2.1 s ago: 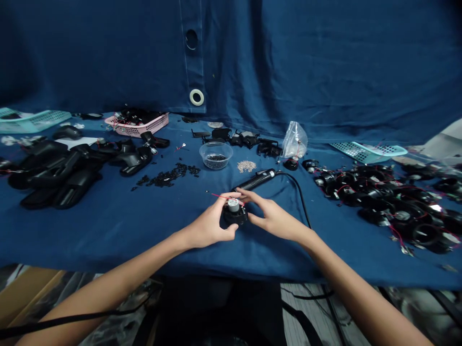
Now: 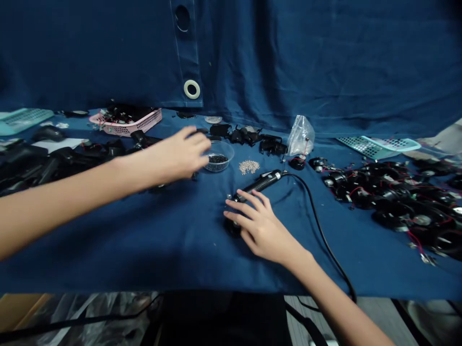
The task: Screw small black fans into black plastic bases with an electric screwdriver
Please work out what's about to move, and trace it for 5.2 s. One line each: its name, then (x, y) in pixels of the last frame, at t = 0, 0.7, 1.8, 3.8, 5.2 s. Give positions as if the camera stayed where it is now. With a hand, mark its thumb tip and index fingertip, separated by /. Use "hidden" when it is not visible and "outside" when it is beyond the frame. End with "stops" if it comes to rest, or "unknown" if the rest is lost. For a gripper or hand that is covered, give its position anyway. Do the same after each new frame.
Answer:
oblong black plastic base: (203, 136) (202, 229) (221, 225) (213, 228) hidden
left hand: (201, 164)/(202, 165) (211, 243)/(211, 213) (225, 243)/(225, 235) (217, 337)/(212, 316) (241, 243)/(240, 214)
right hand: (242, 227)/(224, 216) (236, 230)/(234, 221) (234, 235)/(232, 214) (232, 247)/(228, 214) (272, 172)/(274, 170)

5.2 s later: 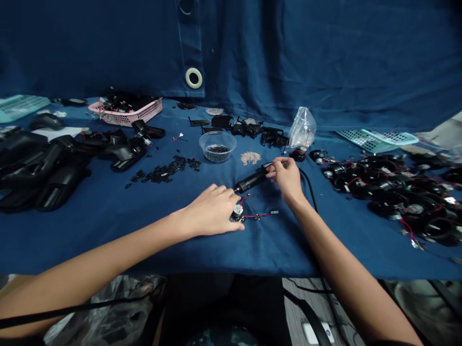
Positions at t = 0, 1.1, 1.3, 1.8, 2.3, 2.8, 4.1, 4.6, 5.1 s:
small black fan with wires: (237, 212) (221, 210) (221, 209) (226, 212) (225, 212) (221, 213) stops
oblong black plastic base: hidden (239, 218) (240, 217) (242, 207) stops
black corded electric screwdriver: (256, 178) (259, 178) (259, 178) (256, 177) (267, 172) (289, 152) (284, 158) (283, 159) (276, 163)
left hand: (244, 228)/(242, 201) (227, 232)/(236, 197) (227, 229)/(232, 202) (238, 225)/(228, 201) (240, 229)/(228, 202) (218, 152)/(220, 150) (219, 145)/(220, 146) (222, 133)/(222, 135) (241, 165)/(241, 165)
right hand: (274, 162)/(276, 161) (244, 232)/(231, 218) (246, 231)/(232, 221) (246, 174)/(280, 165) (262, 165)/(267, 165) (293, 142)/(288, 149) (284, 149)/(281, 159) (282, 150)/(277, 160) (277, 153)/(270, 162)

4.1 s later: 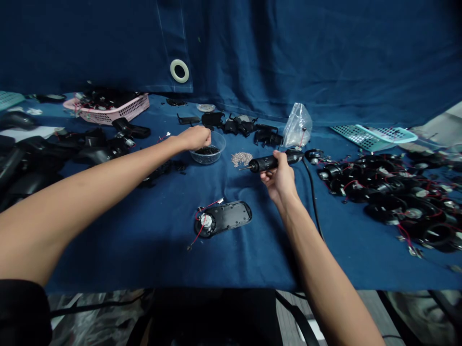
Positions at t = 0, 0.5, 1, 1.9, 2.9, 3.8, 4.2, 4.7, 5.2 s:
small black fan with wires: (205, 224) (205, 224) (205, 224) (205, 224) (205, 224) (209, 221) (214, 214) stops
black corded electric screwdriver: (275, 161) (274, 162) (265, 167) (261, 168) (259, 169) (318, 133) (274, 140) (265, 144) (251, 151)
tiny black screw: hidden hidden (229, 174) (228, 172) (226, 171) (219, 201) hidden hidden hidden
left hand: (207, 145)/(209, 146) (205, 134)/(206, 136) (224, 172)/(224, 172) (225, 174)/(222, 173) (219, 183)/(222, 169) (214, 236)/(220, 207) (217, 229)/(223, 203) stops
right hand: (275, 151)/(273, 162) (273, 153)/(268, 163) (267, 155)/(260, 166) (261, 158)/(251, 168) (261, 157)/(251, 167) (301, 132)/(303, 132) (249, 149)/(258, 142) (238, 155)/(250, 149) unknown

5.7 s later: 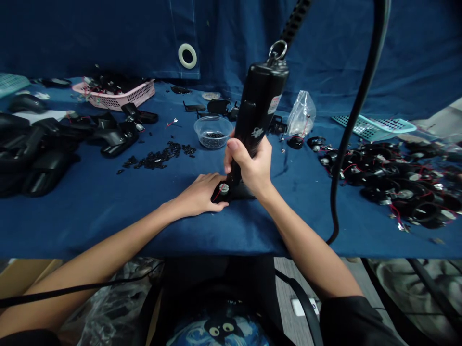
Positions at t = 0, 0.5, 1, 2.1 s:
small black fan with wires: (223, 190) (223, 191) (223, 190) (210, 176)
oblong black plastic base: (239, 192) (239, 192) (239, 192) (237, 168)
black corded electric screwdriver: (253, 123) (254, 123) (254, 122) (274, 165)
left hand: (227, 204)/(229, 184) (228, 204)/(230, 184) (228, 204)/(228, 185) (204, 161)/(213, 166)
right hand: (227, 138)/(231, 141) (229, 137)/(233, 140) (231, 137)/(235, 138) (268, 162)/(278, 171)

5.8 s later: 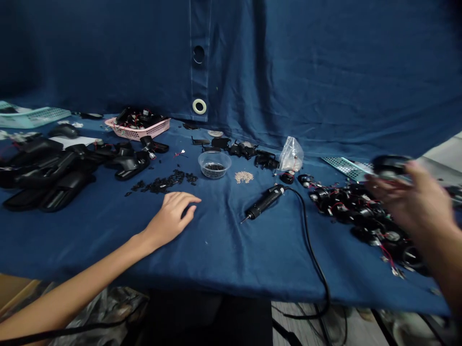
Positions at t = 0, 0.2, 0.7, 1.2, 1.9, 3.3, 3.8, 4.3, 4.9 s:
small black fan with wires: hidden (280, 194) (229, 224) (228, 231) stops
left hand: (195, 208)/(200, 204) (234, 218)/(240, 198) (234, 243)/(238, 212) (231, 250)/(233, 223) (206, 147)/(204, 146) (209, 244)/(214, 230) stops

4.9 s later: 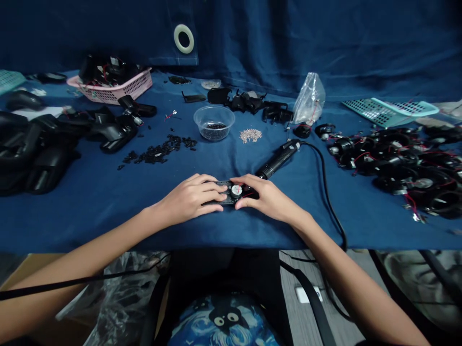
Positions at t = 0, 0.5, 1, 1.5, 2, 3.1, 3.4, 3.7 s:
black corded electric screwdriver: (277, 160) (277, 160) (287, 151) (311, 139) (302, 112) (290, 129) (292, 129) (284, 131)
small black fan with wires: (238, 192) (237, 193) (221, 186) (206, 191) (214, 188) stops
oblong black plastic base: (220, 193) (220, 195) (222, 209) (226, 196) (234, 185) (236, 189) stops
left hand: (221, 209)/(224, 199) (226, 209)/(224, 198) (232, 190)/(230, 185) (218, 204)/(220, 174) (220, 204)/(222, 178) (223, 201)/(229, 177) (230, 169)/(228, 148) (213, 132)/(211, 130)
right hand: (234, 208)/(229, 181) (235, 213)/(233, 175) (275, 150)/(286, 148) (314, 125)/(311, 132) (310, 95)/(292, 107) (290, 116)/(287, 127) (293, 113)/(289, 127) (279, 119)/(279, 132)

